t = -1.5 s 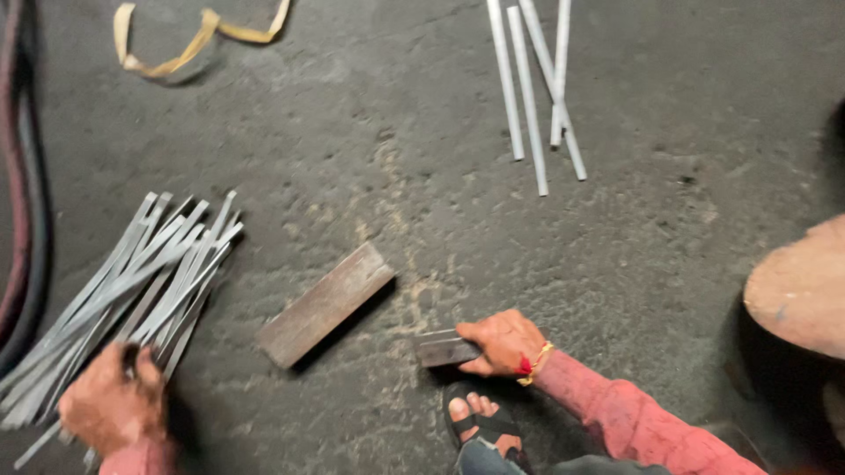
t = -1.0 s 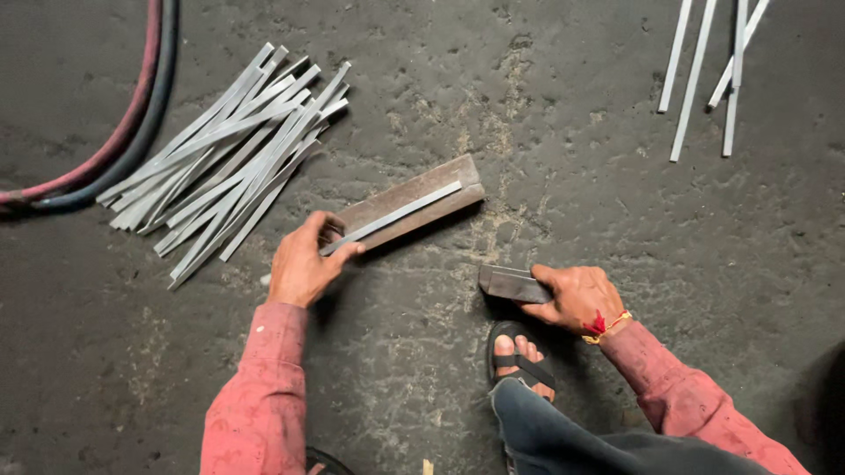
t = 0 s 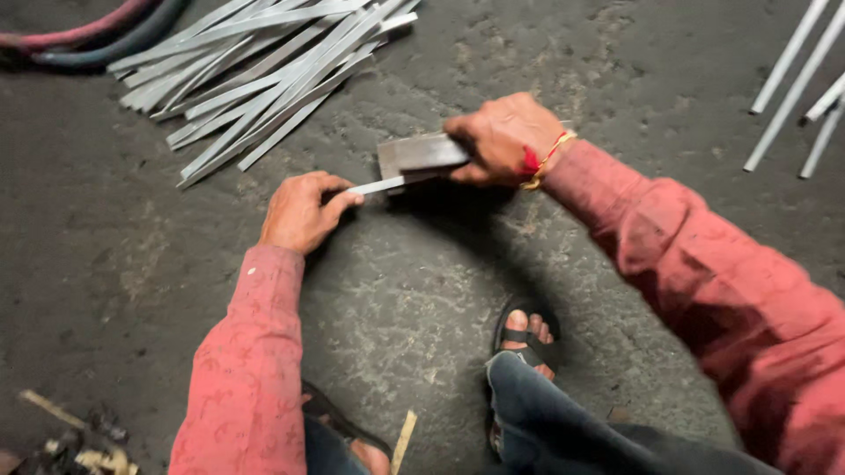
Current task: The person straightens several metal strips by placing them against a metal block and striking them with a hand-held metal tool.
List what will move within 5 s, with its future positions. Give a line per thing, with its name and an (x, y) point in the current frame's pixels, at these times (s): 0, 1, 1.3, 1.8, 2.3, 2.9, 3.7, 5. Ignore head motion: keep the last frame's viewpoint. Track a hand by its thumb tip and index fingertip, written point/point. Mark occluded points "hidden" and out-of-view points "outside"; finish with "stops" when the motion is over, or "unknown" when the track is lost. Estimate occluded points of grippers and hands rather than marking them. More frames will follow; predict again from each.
hand-held steel striking block: (441, 154) (426, 113) (438, 142) (413, 144) (418, 153) (392, 144) (436, 111) (543, 246)
flat silver metal strip: (393, 183) (386, 163) (381, 165) (368, 175) (368, 168) (469, 140) (433, 149) (481, 140)
left hand: (358, 198)/(351, 190) (284, 201)/(279, 205) (282, 199)/(279, 206) (307, 193)/(303, 197) (339, 173)/(337, 188) (291, 165)/(310, 186) (358, 165)/(352, 169) (374, 173)/(372, 164)
right hand: (451, 172)/(456, 140) (465, 165)/(481, 122) (457, 165)/(459, 128) (426, 166)/(431, 130) (436, 171)/(436, 141) (427, 173)/(432, 130) (440, 145)/(453, 110) (553, 270)/(561, 245)

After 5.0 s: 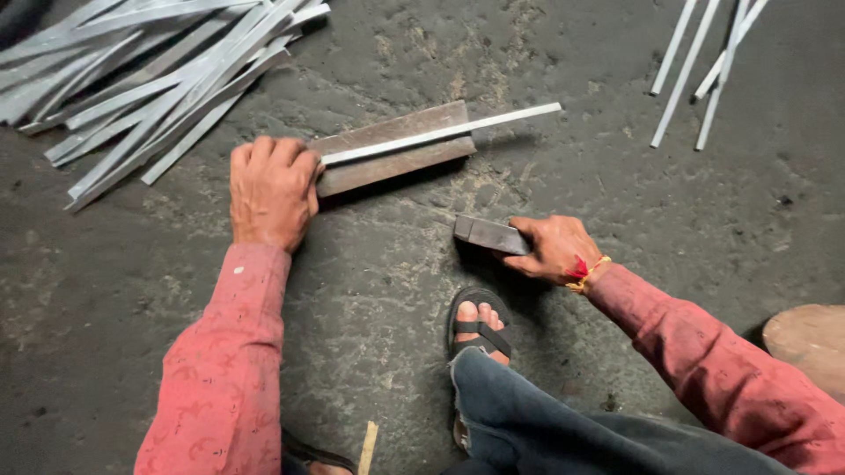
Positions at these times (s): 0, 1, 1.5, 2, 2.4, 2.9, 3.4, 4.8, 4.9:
hand-held steel striking block: (496, 237) (388, 132) (422, 115) (361, 159) (401, 97) (349, 146) (452, 89) (530, 72) (533, 73)
flat silver metal strip: (436, 135) (410, 119) (386, 126) (407, 135) (397, 134) (296, 160) (381, 126) stops
left hand: (319, 170)/(317, 160) (295, 181)/(300, 167) (281, 179)/(288, 168) (278, 161)/(288, 159) (285, 161)/(287, 164) (263, 166)/(269, 171) (272, 167)/(273, 156) (245, 180)/(251, 167) (244, 178)/(250, 167)
right hand: (507, 261)/(513, 235) (395, 173)/(409, 117) (428, 150)/(446, 108) (386, 174)/(375, 137) (417, 131)/(427, 87) (376, 164)/(362, 125) (459, 126)/(481, 85) (510, 66)/(520, 20) (514, 65)/(519, 13)

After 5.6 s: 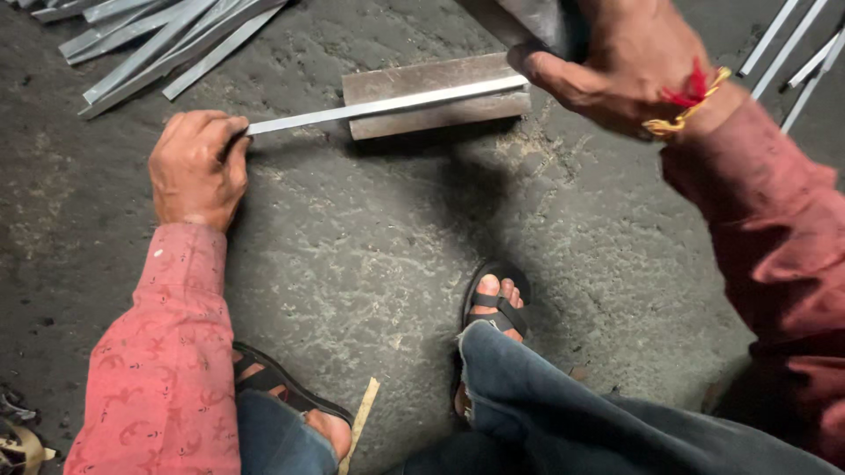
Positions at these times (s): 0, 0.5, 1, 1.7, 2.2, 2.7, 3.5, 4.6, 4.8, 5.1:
hand-held steel striking block: (535, 22) (425, 103) (404, 104) (420, 101) (552, 29) (488, 60) (554, 166) (437, 86) (393, 109) (411, 85)
flat silver metal strip: (385, 106) (370, 115) (355, 119) (368, 115) (385, 105) (388, 106) (404, 114) (409, 114) (348, 124) (367, 106)
left hand: (239, 141)/(239, 129) (237, 146)/(235, 135) (235, 146)/(235, 133) (238, 141)/(232, 133) (239, 140)/(241, 134) (241, 142)/(244, 135) (278, 175)/(279, 156) (296, 145)/(303, 140) (294, 141)/(300, 138) (298, 132)/(300, 139)
right hand: (528, 65)/(544, 5) (442, 127)/(453, 84) (425, 120)/(452, 83) (444, 125)/(450, 77) (533, 66)/(563, 5) (488, 94)/(517, 38) (543, 189)/(580, 168) (455, 136)/(485, 81) (414, 138)/(419, 91) (430, 126)/(436, 76)

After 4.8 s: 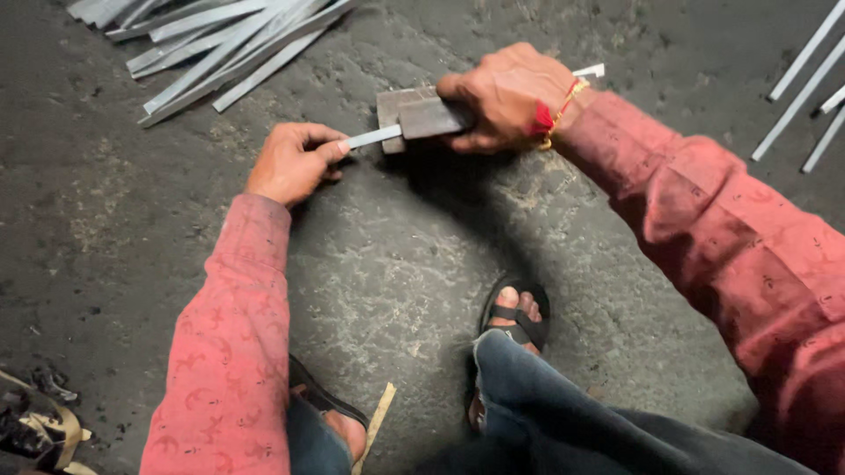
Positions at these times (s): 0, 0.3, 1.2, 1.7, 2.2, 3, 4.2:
hand-held steel striking block: (440, 117) (457, 96) (450, 154) (513, 239) (510, 192) (539, 189) (569, 253)
flat silver metal strip: (396, 132) (414, 116) (518, 81) (518, 104) (516, 95) (505, 100) outside
left hand: (347, 146)/(350, 144) (350, 138)/(351, 145) (353, 119)/(342, 108) (376, 134)/(374, 120) (376, 131)/(376, 124) (375, 134)/(375, 131) (641, 105)/(624, 98)
right hand: (457, 144)/(464, 102) (472, 133)/(480, 89) (472, 189)/(476, 150) (519, 266)/(534, 237) (504, 216)/(522, 182) (529, 215)/(555, 183) (561, 276)/(584, 260)

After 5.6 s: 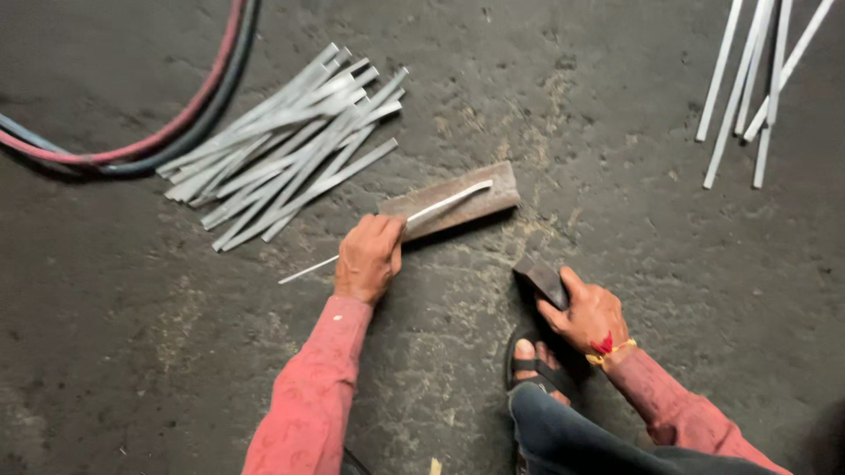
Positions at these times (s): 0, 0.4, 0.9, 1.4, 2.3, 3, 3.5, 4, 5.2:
hand-held steel striking block: (543, 282) (547, 282) (554, 278) (438, 178) (411, 215) (401, 216) (406, 204) (378, 212) (451, 143)
flat silver metal strip: (391, 230) (401, 238) (401, 226) (402, 214) (369, 229) (361, 227) (443, 196) (459, 183) (375, 220)
left hand: (395, 236)/(399, 221) (376, 249)/(367, 234) (368, 245)/(362, 251) (355, 231)/(349, 235) (336, 238)/(325, 249) (329, 232)/(329, 240) (361, 226)/(350, 238) (300, 239)/(315, 252) (302, 251)/(308, 252)
right hand: (542, 304)/(561, 276) (545, 301)/(563, 276) (546, 295)/(574, 277) (463, 208)/(480, 169) (425, 229)/(429, 198) (417, 228)/(420, 199) (416, 220)/(425, 194) (394, 228)/(400, 200) (459, 179)/(471, 137)

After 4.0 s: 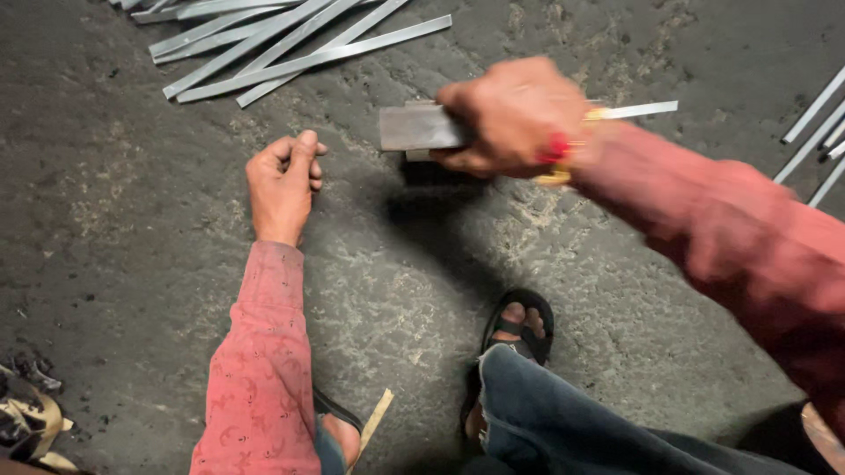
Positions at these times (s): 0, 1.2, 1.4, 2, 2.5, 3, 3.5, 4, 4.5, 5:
hand-held steel striking block: (429, 128) (563, 64) (455, 131) (475, 93) (488, 89) (534, 95) (520, 87) (528, 78) (447, 148) (489, 97)
flat silver metal strip: (544, 121) (426, 138) (412, 143) (408, 145) (407, 142) (433, 138) (460, 136) (463, 140) (412, 147) (430, 134)
left hand: (311, 134)/(324, 156) (308, 150)/(313, 153) (314, 150)/(319, 154) (263, 156)/(269, 161) (262, 153)/(267, 157) (302, 155)/(302, 150) (328, 151)/(327, 141) (330, 158)/(327, 152) (337, 159)/(330, 150) (304, 154)/(297, 142)
right hand: (445, 154)/(459, 121) (557, 116)/(589, 64) (478, 151)/(480, 109) (499, 131)/(492, 81) (504, 123)/(518, 87) (543, 134)/(547, 87) (526, 135)/(536, 89) (532, 122)/(536, 70) (465, 173)/(459, 136) (504, 139)/(501, 90)

